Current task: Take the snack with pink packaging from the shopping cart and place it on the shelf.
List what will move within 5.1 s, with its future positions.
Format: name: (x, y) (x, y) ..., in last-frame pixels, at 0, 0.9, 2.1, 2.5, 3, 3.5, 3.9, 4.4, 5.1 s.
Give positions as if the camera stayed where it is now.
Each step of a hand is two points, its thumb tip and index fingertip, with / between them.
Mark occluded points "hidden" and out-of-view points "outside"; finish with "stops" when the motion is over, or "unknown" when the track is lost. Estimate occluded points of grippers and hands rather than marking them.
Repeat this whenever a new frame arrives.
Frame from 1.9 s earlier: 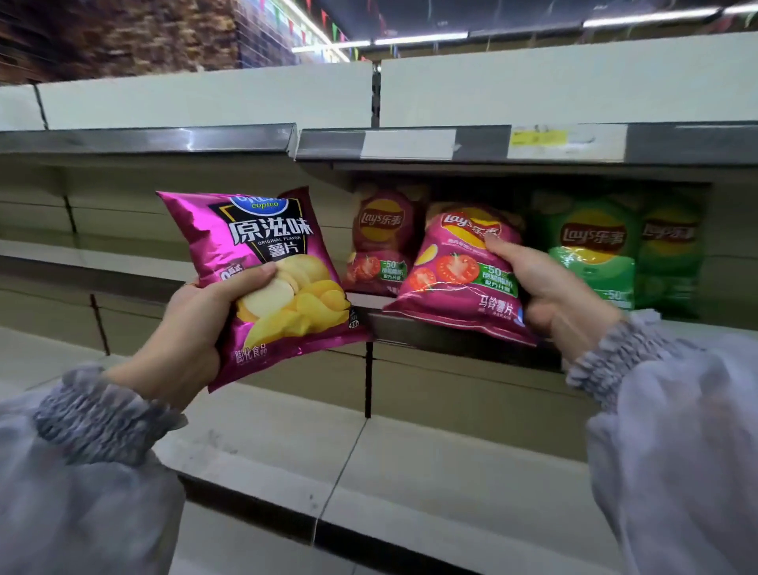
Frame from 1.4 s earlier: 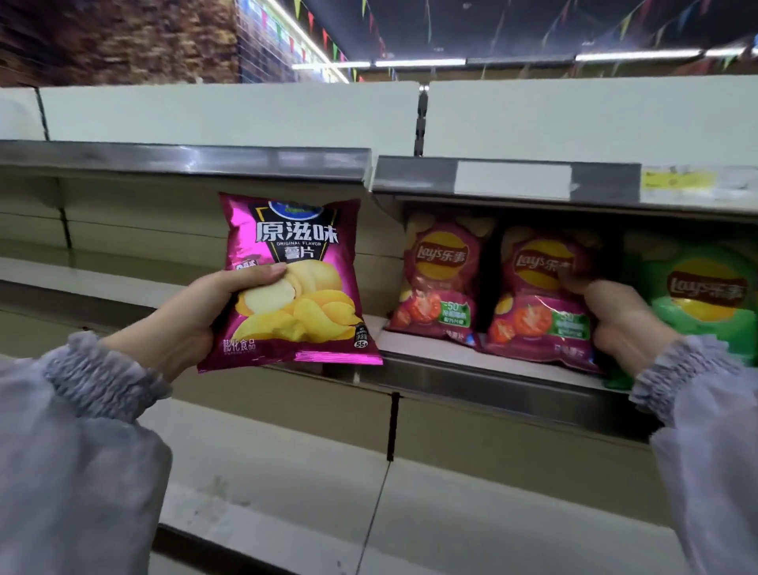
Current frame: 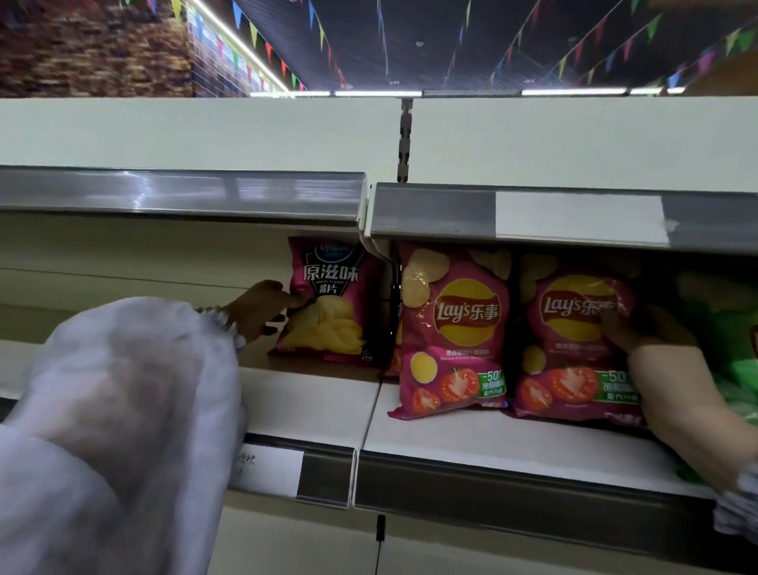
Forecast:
pink Lay's tomato chip bag: (577, 336) (561, 328) (561, 340) (557, 337) (551, 321) (558, 324) (575, 327) stops
left hand: (313, 296)/(303, 295) (476, 389)/(494, 294) (459, 389)/(474, 299) (459, 386)/(471, 307) (444, 380)/(475, 290) (449, 383)/(478, 295) (501, 431)/(488, 392) unknown
right hand: (595, 297)/(605, 287) (604, 300)/(607, 294) (509, 401)/(534, 334) (503, 405)/(524, 346) (495, 379)/(513, 294) (544, 389)/(534, 357) (534, 420)/(517, 412) unknown

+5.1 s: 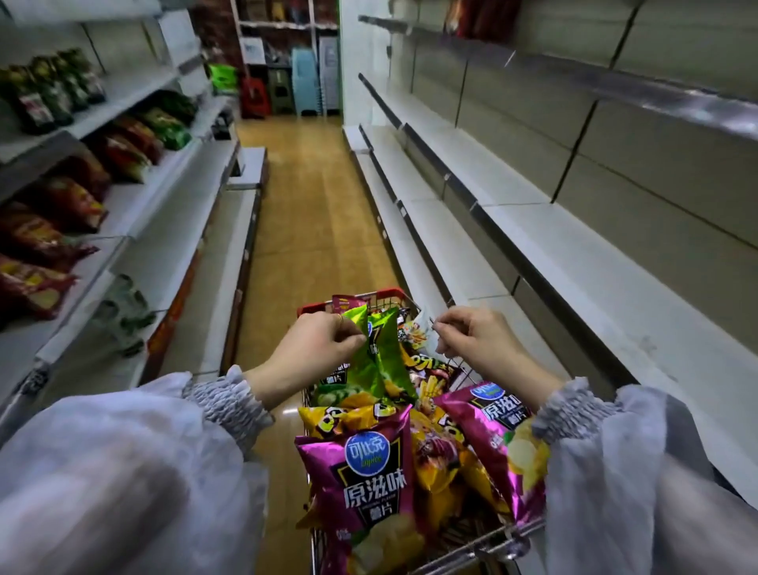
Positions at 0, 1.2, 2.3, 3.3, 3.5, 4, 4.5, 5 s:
pink Lay's tomato chip bag: (346, 305) (337, 318) (488, 233) hidden hidden hidden hidden hidden
left hand: (363, 333)/(363, 341) (353, 316)/(344, 318) (504, 236)/(488, 235) unknown
right hand: (436, 324)/(430, 333) (336, 316)/(336, 301) (559, 163)/(543, 158) unknown

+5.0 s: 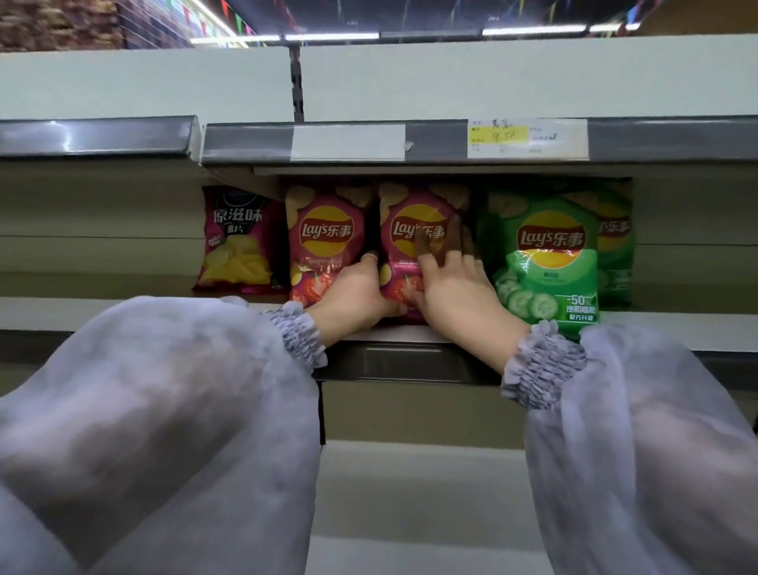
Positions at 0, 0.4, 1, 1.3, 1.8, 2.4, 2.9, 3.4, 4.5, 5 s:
magenta Copico chip bag: outside outside outside outside outside outside outside outside (148, 303) (211, 258)
left hand: (407, 302)/(379, 258) (329, 335)/(327, 332) outside unknown
right hand: (409, 283)/(424, 249) (326, 300)/(326, 273) outside outside outside outside outside outside (138, 268)/(196, 263) (199, 265)/(222, 241)

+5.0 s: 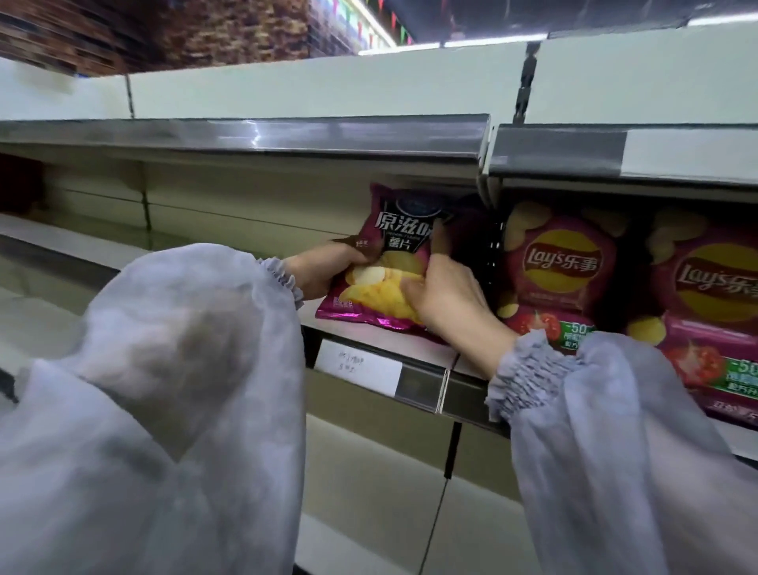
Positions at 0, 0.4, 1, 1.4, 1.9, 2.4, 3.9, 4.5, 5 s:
magenta Copico chip bag: (391, 263) (404, 247) (411, 246) (398, 257) (398, 257) (398, 257) (398, 257) (398, 257) hidden
magenta Copico chip bag: hidden hidden hidden hidden hidden outside (243, 426) (370, 273) (378, 261)
left hand: (378, 259)/(386, 265) (381, 256)/(391, 246) (355, 258)/(347, 240) outside unknown
right hand: (405, 275)/(425, 251) (425, 287)/(416, 216) (365, 280)/(380, 254) (29, 557)/(38, 566) unknown

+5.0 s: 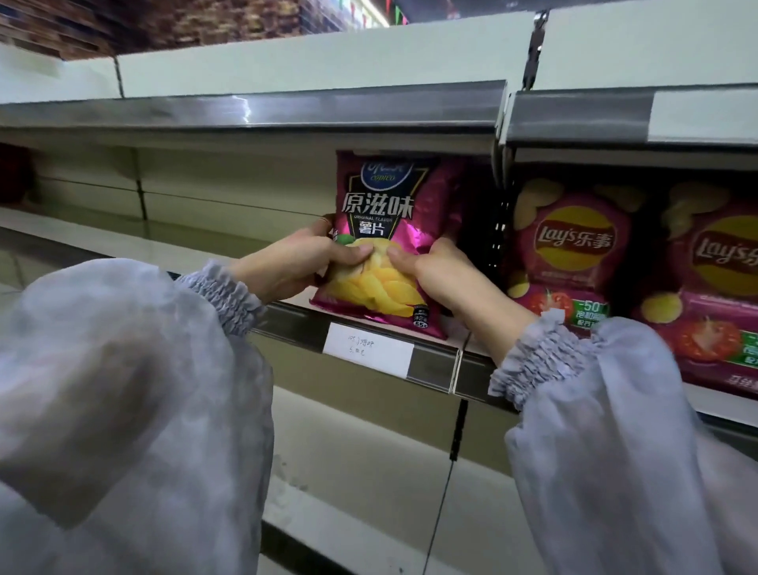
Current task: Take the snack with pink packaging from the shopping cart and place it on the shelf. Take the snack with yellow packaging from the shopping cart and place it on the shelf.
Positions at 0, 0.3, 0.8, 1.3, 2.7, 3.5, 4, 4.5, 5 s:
magenta Copico chip bag: (385, 243) (395, 244) (393, 235) (398, 288) hidden hidden hidden hidden hidden
left hand: (371, 256)/(363, 238) (381, 262)/(372, 238) (361, 267)/(332, 239) (286, 366)/(295, 375) outside outside outside outside outside
right hand: (388, 242)/(424, 249) (407, 249)/(447, 247) (362, 325)/(368, 311) outside outside outside outside outside outside

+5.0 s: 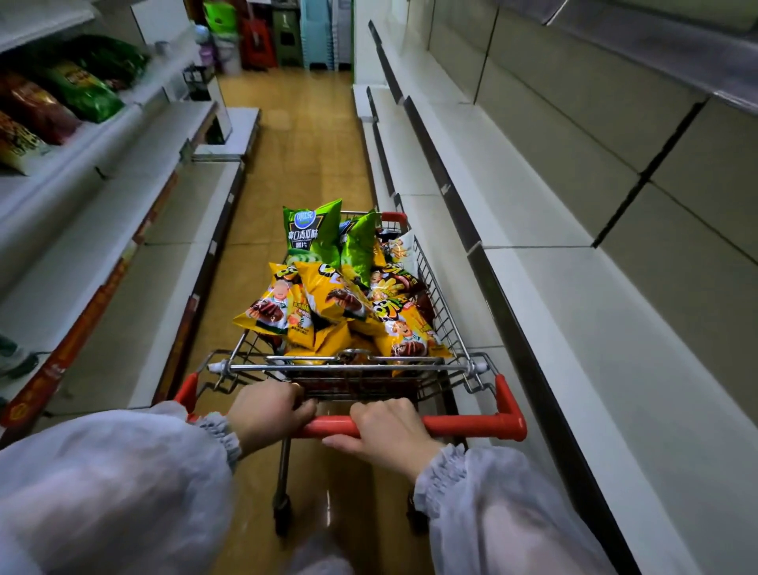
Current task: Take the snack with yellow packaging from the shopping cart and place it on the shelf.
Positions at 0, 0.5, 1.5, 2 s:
shopping cart with red handle: (349, 332) (351, 313) stops
yellow snack bag: (338, 296) (335, 303) (342, 266) (334, 262)
yellow snack bag: (405, 330) (405, 330) (405, 330) (414, 362)
left hand: (321, 392)/(302, 411) (321, 277)/(310, 294) (338, 226)/(336, 230) (314, 224)/(316, 225)
right hand: (325, 434)/(359, 418) (341, 279)/(353, 281) (346, 252)/(364, 239) (380, 333)/(421, 316)

